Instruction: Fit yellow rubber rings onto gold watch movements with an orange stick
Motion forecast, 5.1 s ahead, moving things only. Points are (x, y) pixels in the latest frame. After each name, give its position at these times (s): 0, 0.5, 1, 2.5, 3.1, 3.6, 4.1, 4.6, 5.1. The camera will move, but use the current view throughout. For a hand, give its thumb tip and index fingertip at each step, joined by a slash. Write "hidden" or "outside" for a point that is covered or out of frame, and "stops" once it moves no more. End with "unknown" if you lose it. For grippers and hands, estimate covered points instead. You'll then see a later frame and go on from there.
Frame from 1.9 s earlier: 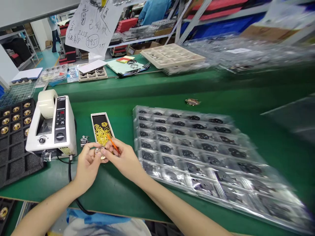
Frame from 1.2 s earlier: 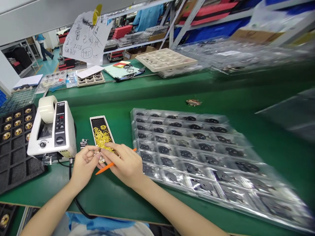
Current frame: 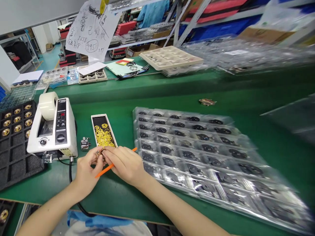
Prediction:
orange stick: (113, 165) (116, 164) (121, 169) (132, 154) (125, 155) (120, 158) (119, 158) (117, 159) (129, 131)
rose-gold watch case: (101, 157) (101, 154) (99, 159) (106, 150) (103, 157) (104, 167) (103, 167) (102, 167) (106, 136)
left hand: (103, 156)/(105, 148) (103, 154)/(99, 150) (109, 158)/(102, 156) (82, 161)/(85, 154) (62, 156)/(64, 164) (101, 164)/(101, 175) (100, 161)/(98, 174) (86, 161)/(87, 158) (48, 163)/(55, 157)
right hand: (107, 155)/(102, 152) (108, 153)/(107, 152) (107, 157)/(107, 162) (109, 152)/(111, 159) (111, 159)/(109, 165) (115, 166)/(112, 171) stops

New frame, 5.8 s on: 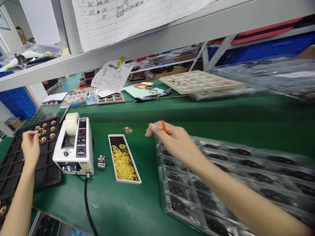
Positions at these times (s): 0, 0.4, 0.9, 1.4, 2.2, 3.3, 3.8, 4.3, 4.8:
orange stick: (164, 127) (175, 149) (145, 120) (147, 120) (156, 120) (146, 200) (155, 207) (155, 195) (167, 203)
rose-gold watch case: (128, 130) (128, 130) (134, 129) (137, 129) (143, 128) (154, 128) stops
rose-gold watch case: (37, 131) (122, 168) (118, 169) (118, 169) (115, 167) (114, 163) (115, 164) (122, 171) (118, 174)
yellow ring: hidden hidden hidden hidden hidden (114, 163) (115, 164) (122, 171) (118, 174)
left hand: (40, 135)/(39, 134) (126, 166)/(120, 163) (119, 165)/(116, 164) (119, 165)/(116, 165) (115, 164)/(113, 161) (116, 164)/(112, 157) (118, 165)/(114, 157) (125, 173)/(123, 162) (125, 173)/(122, 168)
right hand: (147, 122)/(146, 136) (157, 138)/(144, 141) (132, 122)/(134, 122) (133, 123)/(134, 122) (139, 117)/(140, 119) (129, 186)/(119, 185) (136, 190)/(125, 184) (137, 181)/(127, 174) (147, 182)/(134, 178)

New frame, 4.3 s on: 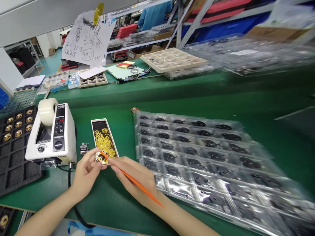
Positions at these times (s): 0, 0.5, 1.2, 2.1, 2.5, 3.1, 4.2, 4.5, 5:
orange stick: (131, 178) (142, 185) (144, 189) (110, 165) (121, 175) (120, 154) (209, 132) (183, 129) (119, 152)
rose-gold watch case: (101, 158) (98, 161) (98, 164) (103, 166) (98, 160) (98, 163) (101, 163) (101, 159) (101, 158)
yellow ring: (101, 158) (98, 161) hidden hidden (105, 172) hidden hidden hidden hidden
black watch dial: hidden hidden hidden hidden hidden hidden (213, 132) (172, 128) (103, 158)
left hand: (104, 161)/(103, 148) (104, 161)/(102, 154) (105, 165)/(101, 164) (106, 173)/(109, 156) (105, 169)/(103, 152) (102, 158)/(97, 156) (101, 156)/(101, 155) (105, 163)/(103, 149) (106, 163)/(104, 146)
right hand: (115, 167)/(106, 162) (124, 167)/(112, 165) (131, 176)/(120, 178) (112, 160)/(107, 163) (113, 170)/(115, 176) (124, 153)/(119, 154) (209, 130)/(202, 133) (168, 128)/(163, 134) (106, 154)/(108, 160)

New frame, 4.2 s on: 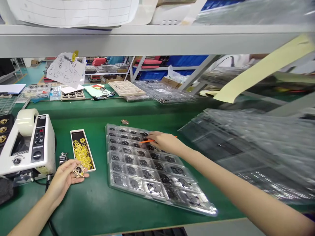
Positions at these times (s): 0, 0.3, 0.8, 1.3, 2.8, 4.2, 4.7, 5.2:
orange stick: (150, 141) (135, 138) (94, 159) (91, 162) (99, 170) (139, 105) (139, 101) (157, 113)
rose-gold watch case: (125, 122) (125, 122) (125, 122) (125, 122) (125, 122) (136, 106) (136, 102) (152, 124)
black watch dial: (152, 141) (129, 138) (81, 165) (81, 166) hidden hidden hidden hidden
left hand: (79, 163)/(80, 163) (82, 170)/(81, 157) (83, 169)/(82, 155) (84, 171)/(82, 156) (83, 167)/(80, 172) unknown
right hand: (150, 140)/(147, 142) (127, 138)/(125, 143) (84, 161)/(85, 167) (83, 161)/(84, 167) (87, 166)/(88, 167) (131, 106)/(132, 108) (128, 104)/(129, 104) (150, 110)/(152, 108)

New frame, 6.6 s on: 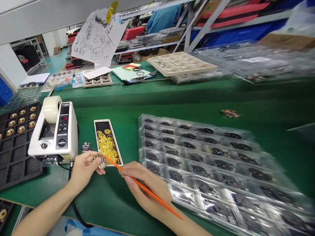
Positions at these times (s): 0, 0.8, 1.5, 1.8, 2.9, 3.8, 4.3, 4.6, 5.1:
orange stick: (142, 186) (125, 181) (125, 184) (126, 183) (131, 188) (125, 174) (130, 176) (138, 182) (131, 170)
rose-gold watch case: (100, 161) (106, 170) (107, 170) (107, 171) (105, 173) (106, 167) (107, 167) (112, 164) (111, 172)
left hand: (105, 158)/(102, 157) (110, 170)/(110, 164) (109, 171)/(111, 166) (108, 173)/(112, 166) (115, 178)/(105, 176) (114, 166)/(108, 171) (106, 171)/(115, 163) (51, 168)/(62, 165) (59, 159)/(60, 167)
right hand: (127, 175)/(121, 176) (116, 168)/(108, 166) (115, 172)/(110, 169) (115, 172)/(110, 168) (113, 175)/(111, 178) (112, 167)/(116, 180) (113, 166)/(115, 175) (115, 173)/(119, 180) (119, 173)/(116, 178)

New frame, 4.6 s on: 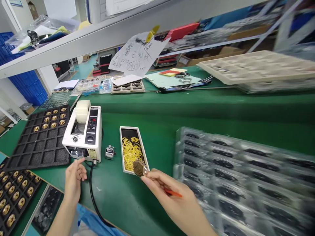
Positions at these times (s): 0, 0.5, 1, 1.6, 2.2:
orange stick: (170, 192) (162, 177) (163, 181) stops
rose-gold watch case: (140, 168) (138, 174) (144, 180) (144, 182) (142, 179)
left hand: (78, 158)/(86, 159) (88, 150)/(88, 157) (145, 176)/(136, 186) (140, 173)/(137, 185) (124, 163)/(129, 164)
right hand: (143, 176)/(147, 187) (147, 176)/(144, 182) (157, 180)/(150, 186) stops

